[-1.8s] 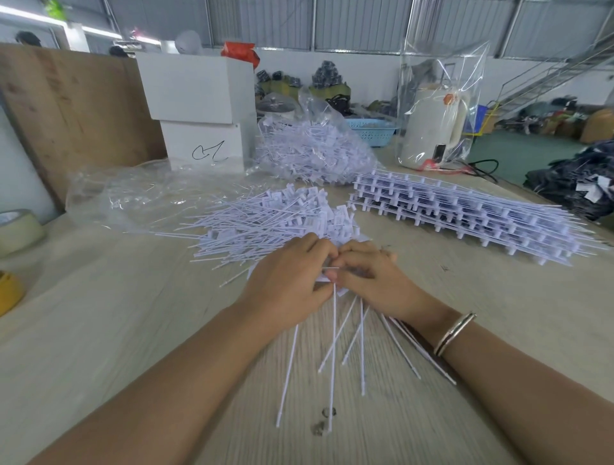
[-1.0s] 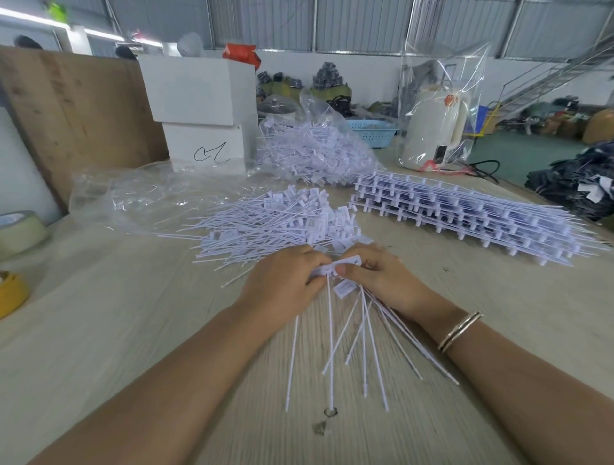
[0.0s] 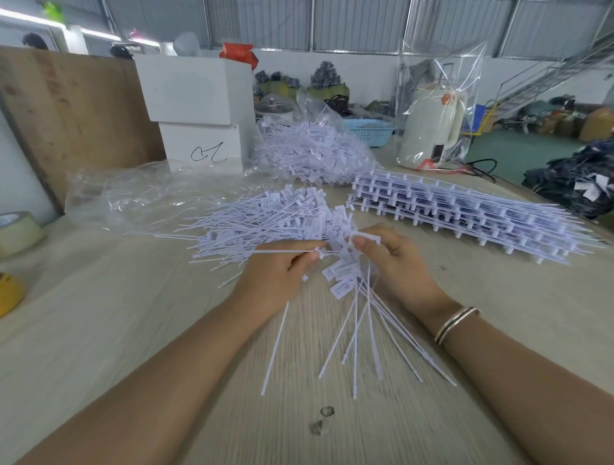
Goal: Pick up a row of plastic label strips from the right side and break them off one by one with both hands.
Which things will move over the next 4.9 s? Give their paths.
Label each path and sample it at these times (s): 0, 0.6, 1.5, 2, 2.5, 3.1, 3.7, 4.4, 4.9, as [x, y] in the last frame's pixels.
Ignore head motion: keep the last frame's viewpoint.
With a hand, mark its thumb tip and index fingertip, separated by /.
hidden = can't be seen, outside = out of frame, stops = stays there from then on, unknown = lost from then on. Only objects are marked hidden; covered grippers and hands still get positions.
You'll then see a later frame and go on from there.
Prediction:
short white plastic label strip: [307, 261] [314, 267] [326, 266] [325, 263] [328, 257] [329, 254] [318, 272] hidden hidden
bunch of loose white label ties: [363, 313] [363, 313] [363, 313] [363, 313] [363, 313] [363, 313] [363, 313] [362, 303] [321, 292]
left hand: [317, 252]/[326, 241] [329, 269]/[332, 239] [321, 270]/[327, 258] [323, 267]/[330, 257] [326, 262]/[333, 252] [328, 250]/[334, 256] [318, 272]/[335, 268] [335, 275]/[292, 303] [343, 269]/[309, 297]
right hand: [352, 236]/[346, 239] [344, 238]/[333, 245] [330, 260]/[337, 272] [331, 260]/[331, 261] [334, 257]/[333, 256] [339, 250]/[335, 253] [335, 258]/[331, 252] [381, 276]/[389, 300] [333, 297]/[326, 314]

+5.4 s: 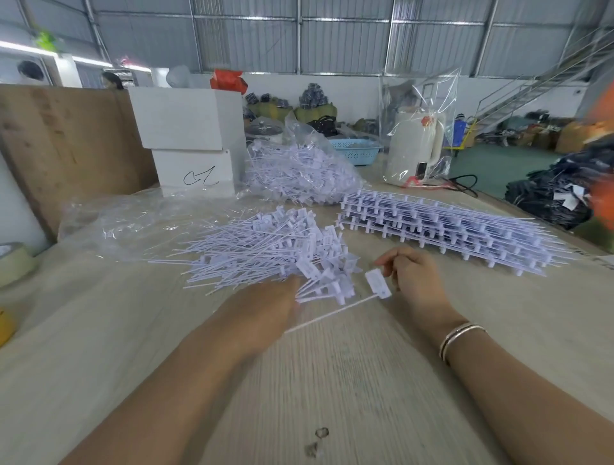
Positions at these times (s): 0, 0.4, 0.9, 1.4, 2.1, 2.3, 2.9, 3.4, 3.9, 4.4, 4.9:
bunch of loose white label ties: [317, 288] [335, 309] [343, 315] [295, 234] [283, 242] [283, 242] [283, 242] [283, 242] [283, 242] hidden hidden
long white plastic label strip: hidden hidden hidden hidden hidden hidden [448, 209] [446, 209] [453, 209] [436, 227] [363, 235]
left hand: [300, 297]/[299, 287] [335, 326]/[316, 307] [350, 334]/[323, 312] [285, 250]/[287, 239] [258, 254]/[259, 245] [326, 277]/[331, 257] [376, 306]/[381, 280] [378, 305]/[383, 283] [378, 299]/[381, 288] [382, 236]/[392, 231] [354, 234]/[368, 236]
right hand: [398, 264]/[376, 266] [385, 268]/[363, 272] [392, 264]/[369, 266] [391, 265]/[368, 266] [376, 271]/[355, 279] [361, 284]/[342, 292] [405, 231]/[401, 230] [404, 231]/[401, 225] [409, 226]/[404, 217] [416, 230]/[402, 229] [423, 233]/[405, 222]

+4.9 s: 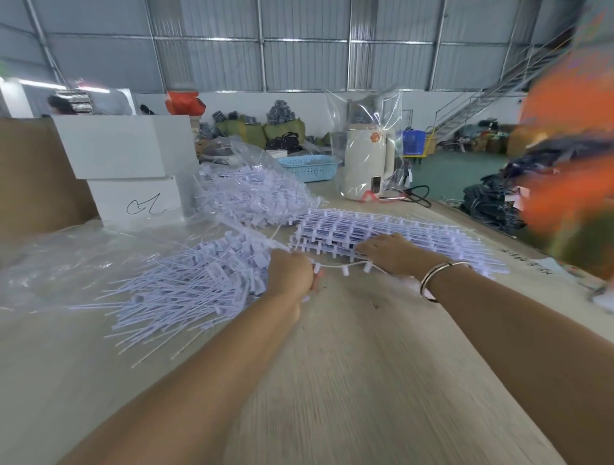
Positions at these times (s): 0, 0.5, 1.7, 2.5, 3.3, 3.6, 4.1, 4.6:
long white plastic label strip: [307, 262] [211, 308] [97, 408] [84, 412] [89, 412] [93, 415] [78, 411] [84, 410]
left hand: [296, 263]/[309, 265] [240, 234]/[248, 245] [260, 334]/[239, 356] [257, 329]/[245, 361] [245, 312]/[248, 345] [240, 300]/[249, 334] [237, 325]/[247, 326] [243, 321]/[249, 312]
right hand: [370, 254]/[354, 243] [355, 249]/[354, 266] [260, 329]/[271, 347] [255, 348]/[266, 348] [252, 327]/[259, 335] [245, 316]/[257, 330] [267, 330]/[274, 329] [250, 322]/[251, 342]

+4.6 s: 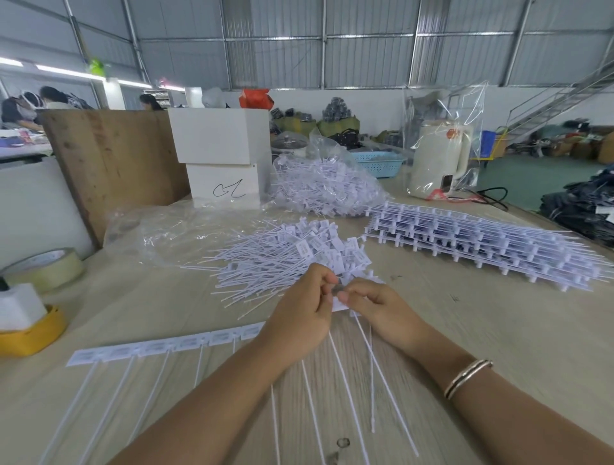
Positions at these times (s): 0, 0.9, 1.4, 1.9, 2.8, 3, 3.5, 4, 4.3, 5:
long white plastic label strip: [216, 337] [229, 339] [234, 341] [227, 339] [223, 340] [223, 340] [229, 330] [238, 337] stops
left hand: [332, 290]/[339, 283] [332, 279]/[342, 298] [330, 269]/[323, 304] [331, 277]/[332, 309] [331, 299]/[337, 294] [319, 306]/[333, 299] [327, 295]/[321, 312] [335, 296]/[333, 305] [332, 289]/[332, 293] [327, 275]/[331, 283]
right hand: [337, 293]/[338, 310] [335, 293]/[336, 300] [339, 280]/[341, 292] [336, 290]/[342, 299] [332, 296]/[336, 317] [325, 308]/[331, 327] [319, 323]/[328, 321] [332, 308]/[331, 311] [331, 304]/[328, 305] [332, 287]/[331, 297]

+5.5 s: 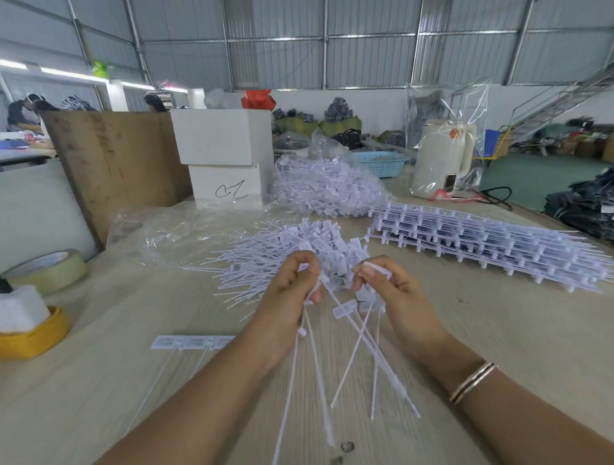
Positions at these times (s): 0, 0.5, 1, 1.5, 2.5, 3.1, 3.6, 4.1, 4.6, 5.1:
long white plastic label strip: [233, 341] [236, 325] [255, 315] [262, 314] [269, 317] [256, 313] [269, 313] [275, 311] [276, 315] [270, 317]
left hand: [320, 263]/[325, 271] [318, 299]/[333, 288] [325, 287]/[328, 281] [333, 293]/[330, 313] [328, 279]/[329, 304] [317, 283]/[323, 297] [319, 293]/[332, 273] [335, 289]/[323, 312] [331, 284]/[328, 309] [324, 275]/[318, 307]
right hand: [360, 271]/[351, 279] [341, 304]/[348, 287] [347, 285]/[355, 304] [331, 307]/[333, 314] [338, 293]/[334, 304] [343, 303]/[346, 304] [329, 294]/[326, 308] [335, 298]/[337, 308] [331, 303]/[328, 307] [325, 297]/[332, 306]

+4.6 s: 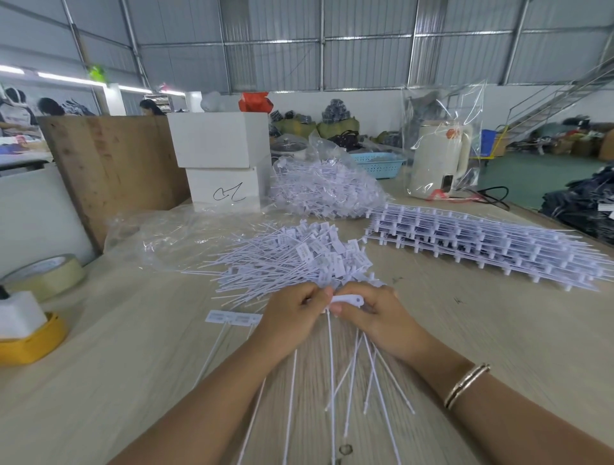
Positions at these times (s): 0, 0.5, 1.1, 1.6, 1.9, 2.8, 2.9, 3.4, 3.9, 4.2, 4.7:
long white plastic label strip: [273, 318] [267, 320] [258, 314] [279, 313] [287, 309] [291, 313] [291, 314] [294, 311] [277, 310] [285, 311] [304, 304]
left hand: [328, 286]/[325, 311] [321, 278]/[316, 309] [301, 291]/[313, 307] [324, 290]/[332, 270] [326, 289]/[320, 302] [325, 289]/[319, 312] [323, 287]/[317, 312] [325, 280]/[325, 305] [310, 279]/[306, 301] [315, 298]/[327, 307] [321, 294]/[324, 299]
right hand: [328, 305]/[325, 309] [322, 299]/[328, 308] [366, 278]/[366, 294] [330, 294]/[325, 298] [336, 298]/[340, 307] [328, 304]/[326, 305] [327, 303]/[328, 308] [332, 295]/[330, 303] [347, 288]/[348, 296] [346, 301]/[339, 298] [338, 293]/[340, 309]

